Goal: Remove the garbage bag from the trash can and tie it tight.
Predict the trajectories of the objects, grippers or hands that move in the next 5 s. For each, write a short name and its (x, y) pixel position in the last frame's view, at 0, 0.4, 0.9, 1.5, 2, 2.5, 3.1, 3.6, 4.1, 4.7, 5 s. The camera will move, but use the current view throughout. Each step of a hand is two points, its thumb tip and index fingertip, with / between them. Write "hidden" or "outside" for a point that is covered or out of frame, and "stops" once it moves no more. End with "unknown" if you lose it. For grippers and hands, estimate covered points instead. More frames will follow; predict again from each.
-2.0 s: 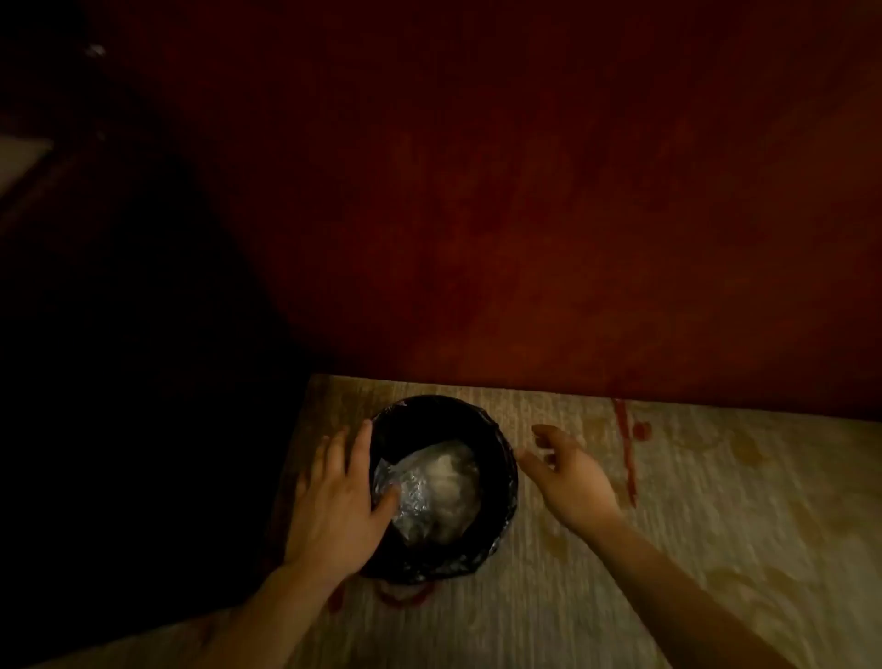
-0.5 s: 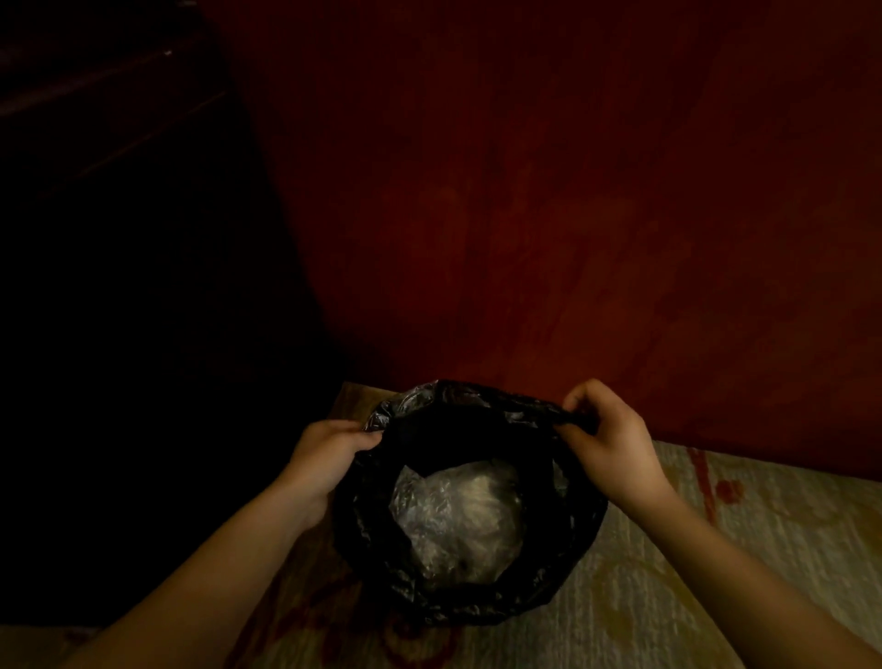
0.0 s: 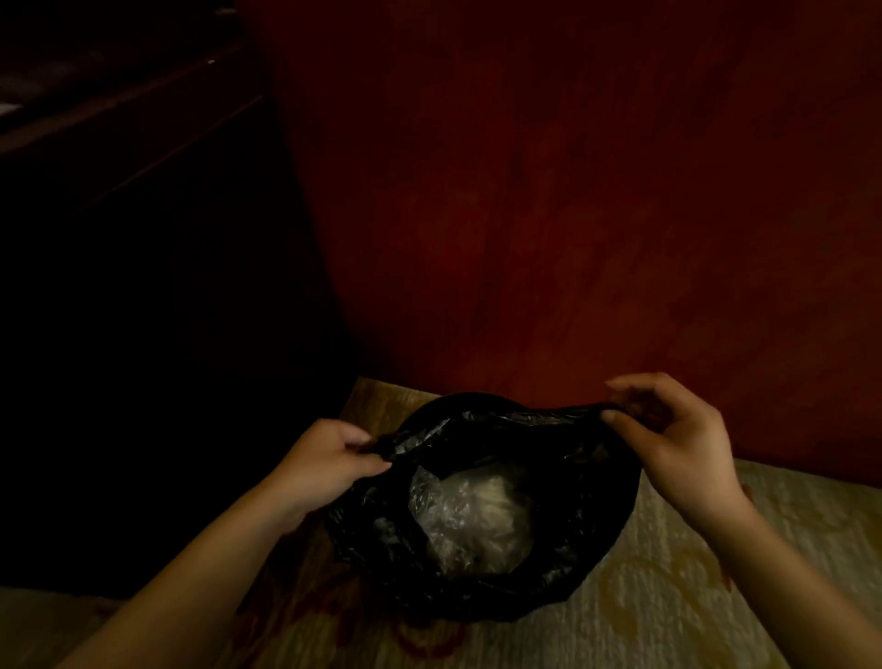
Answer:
black garbage bag with purple drawstring: (482, 508) (496, 495) (487, 461) (493, 463) (484, 490) (475, 479) (462, 477) (455, 502) (456, 483) (441, 504) (437, 508)
left hand: (392, 457)/(394, 459) (382, 389)/(371, 373) (334, 397)/(331, 387) (311, 355)/(317, 347) (360, 391)/(355, 367) (501, 558)/(495, 575) (489, 538)/(491, 532) (462, 536)/(465, 542) (412, 470)/(411, 487) (400, 464)/(404, 485) (402, 450)/(398, 480)
right hand: (602, 413)/(605, 387) (627, 402)/(631, 393) (663, 409)/(669, 358) (673, 389)/(669, 383) (579, 458)/(577, 385) (531, 434)/(538, 440) (510, 419)/(522, 421) (493, 473)/(521, 473) (512, 399)/(525, 407) (496, 460)/(506, 436) (481, 452)/(482, 438)

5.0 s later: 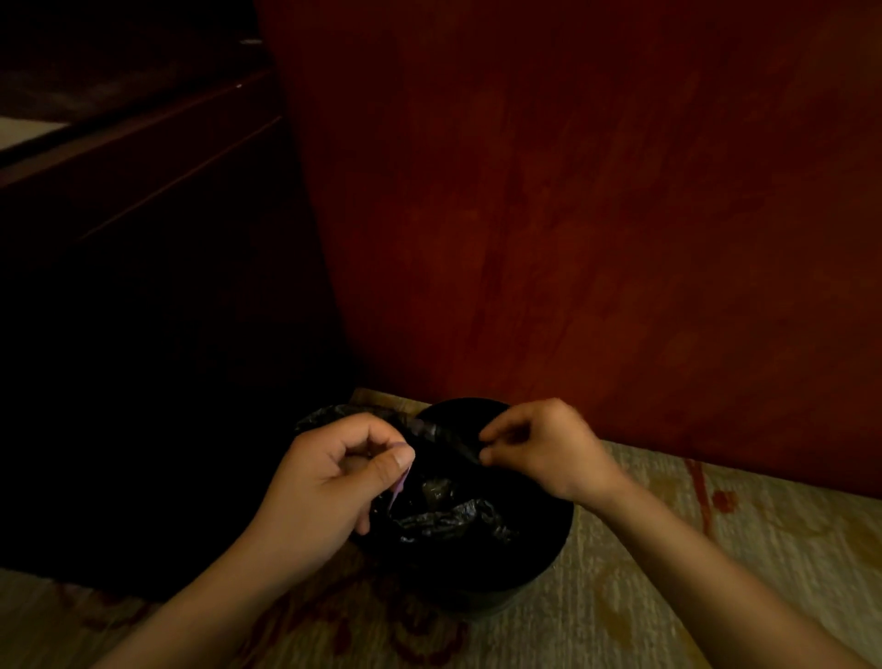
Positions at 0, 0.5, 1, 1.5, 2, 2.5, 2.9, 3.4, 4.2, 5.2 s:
black garbage bag with purple drawstring: (444, 497) (442, 465) (416, 516) (432, 526) (439, 513) (439, 505) (450, 484) (451, 484) (456, 453) (488, 432)
left hand: (414, 437)/(410, 465) (389, 423)/(388, 445) (393, 439)/(378, 453) (422, 474)/(412, 487) (417, 457)/(415, 464) (403, 444)/(405, 445) (431, 489)/(436, 494) (442, 504)/(451, 490) (387, 363)/(394, 364) (487, 254)/(483, 202)
right hand: (482, 450)/(482, 436) (499, 404)/(524, 375) (494, 488)/(483, 516) (487, 482)/(489, 462) (496, 460)/(502, 457) (496, 455)/(490, 446) (506, 430)/(515, 432) (504, 445)/(500, 444) (547, 319)/(549, 326) (583, 157)/(598, 168)

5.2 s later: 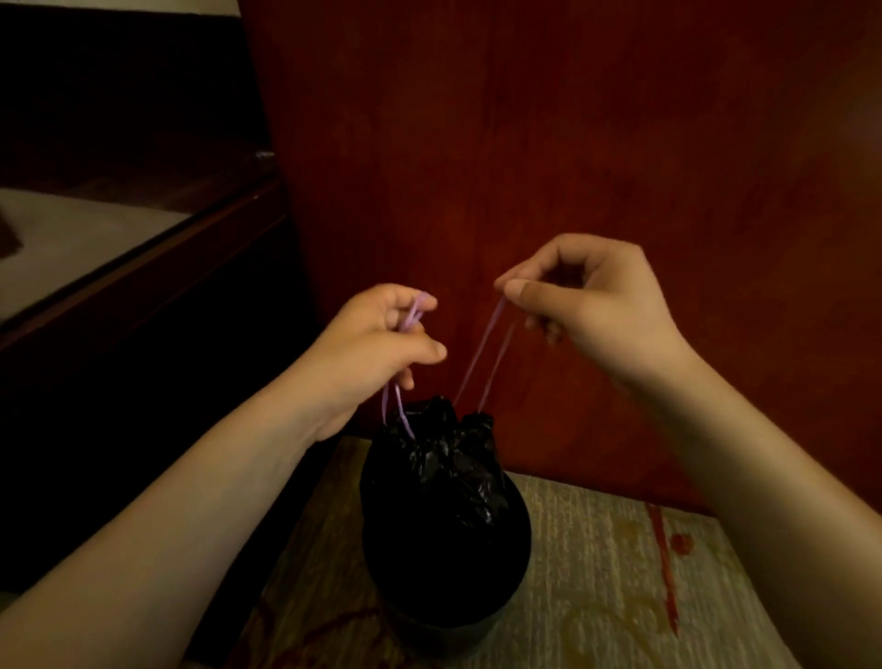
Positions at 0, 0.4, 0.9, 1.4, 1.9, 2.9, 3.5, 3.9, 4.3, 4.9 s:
black garbage bag with purple drawstring: (441, 486) (439, 496) (436, 501) (434, 500) (443, 502) (446, 513) (444, 532) (450, 513) (461, 468) hidden
left hand: (443, 347)/(441, 306) (441, 336)/(450, 367) (420, 348)/(437, 371) (425, 405)/(427, 396) (432, 380)/(427, 375) (341, 500)/(345, 489) (425, 500)/(434, 473) (452, 475)/(444, 440) (462, 372)/(467, 370) outside
right hand: (506, 287)/(516, 294) (443, 346)/(435, 310) (432, 361)/(447, 366) (448, 373)/(436, 380) (443, 363)/(445, 353) (538, 458)/(535, 457) (450, 517)/(429, 465) (444, 455)/(449, 453) (469, 379)/(475, 380) outside

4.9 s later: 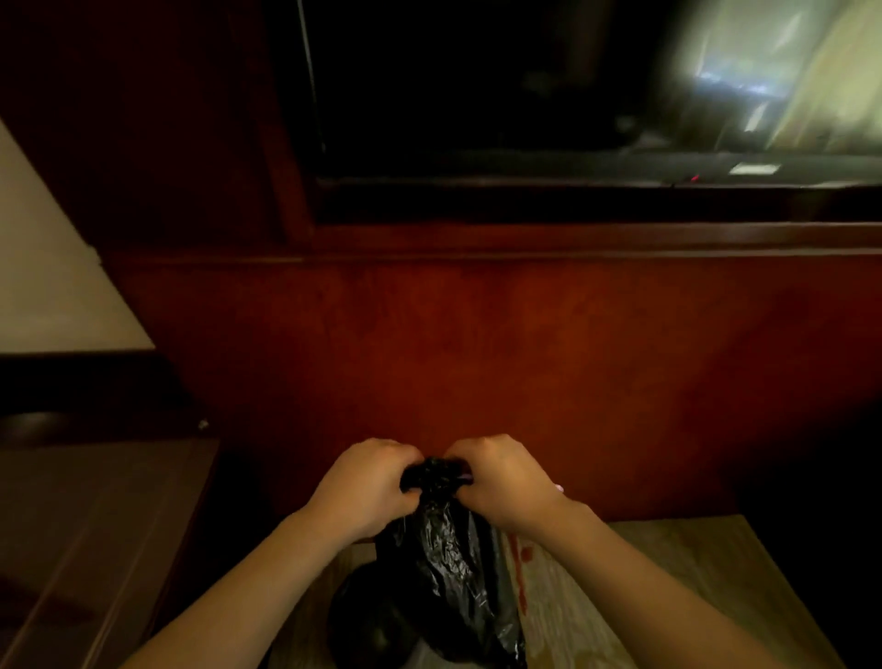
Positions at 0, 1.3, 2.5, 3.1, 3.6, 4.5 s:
black garbage bag with purple drawstring: (452, 566) outside hidden hidden hidden hidden
left hand: (424, 482)/(425, 469) outside unknown
right hand: (460, 476)/(446, 472) outside unknown

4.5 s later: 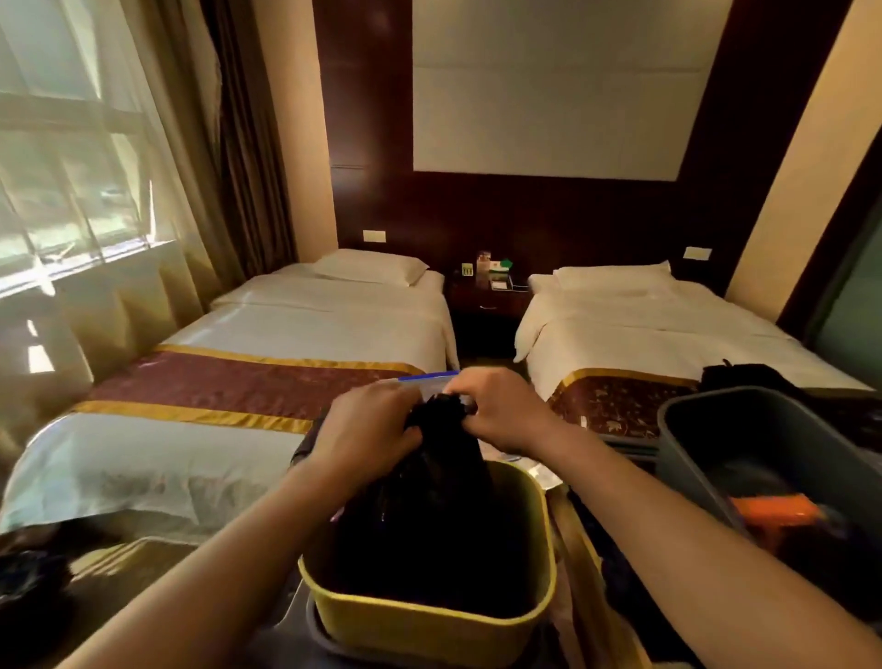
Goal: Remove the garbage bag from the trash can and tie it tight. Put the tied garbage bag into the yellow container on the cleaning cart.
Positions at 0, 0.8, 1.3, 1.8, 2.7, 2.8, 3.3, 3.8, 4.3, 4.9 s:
black garbage bag with purple drawstring: (434, 510) (448, 583) (433, 582) (430, 577) hidden hidden hidden hidden hidden hidden
left hand: (417, 421)/(414, 416) (408, 569)/(414, 555) (408, 515)/(408, 469) (327, 513)/(301, 463) outside outside outside outside outside outside
right hand: (454, 412)/(444, 405) (461, 556)/(439, 549) (431, 557)/(415, 513) (377, 507)/(366, 449) outside outside outside outside outside (21, 544)/(33, 542)

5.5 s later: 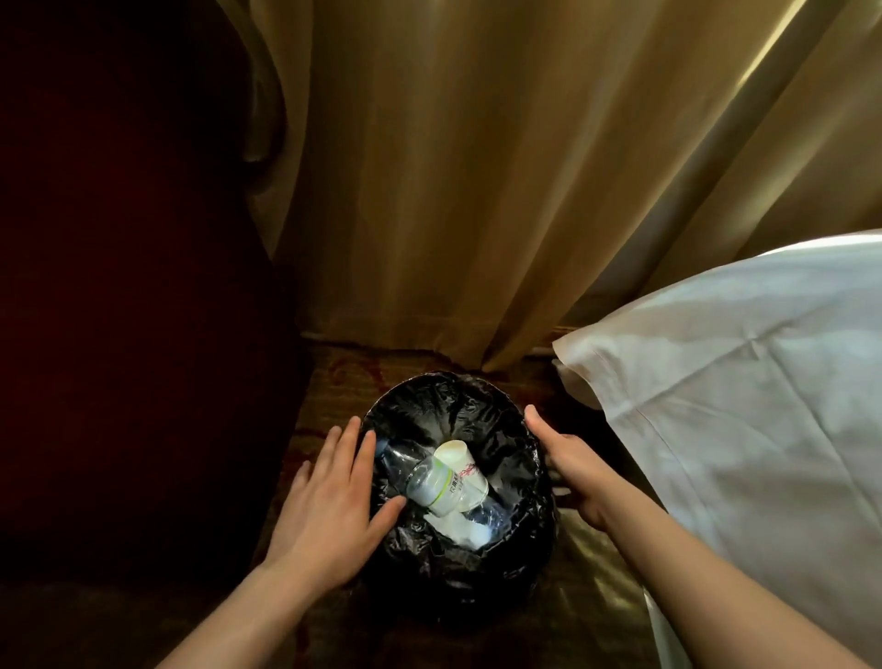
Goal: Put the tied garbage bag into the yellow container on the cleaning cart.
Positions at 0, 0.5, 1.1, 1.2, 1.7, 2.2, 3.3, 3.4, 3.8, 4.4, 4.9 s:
black garbage bag with bottle and paper cup inside: (455, 490) (461, 479) (460, 481) (459, 483) (449, 471) (445, 463) (442, 474) (443, 472) (449, 463) (470, 431) (494, 418)
left hand: (403, 493)/(366, 421) (387, 440)/(353, 396) (359, 434)/(355, 410) (356, 430)/(353, 399) (302, 402)/(306, 402) (274, 373)/(278, 372) (321, 381)/(317, 364) (321, 380)/(318, 365) (321, 383)/(320, 360) (269, 201)/(257, 167) (343, 100)/(338, 62)
right hand: (518, 404)/(513, 452) (525, 430)/(533, 415) (579, 402)/(566, 367) (563, 406)/(574, 355) (600, 396)/(601, 399) (625, 366)/(624, 358) (549, 375)/(549, 359) (546, 371)/(551, 356) (574, 366)/(578, 348) (672, 195)/(694, 170) (732, 29)/outside

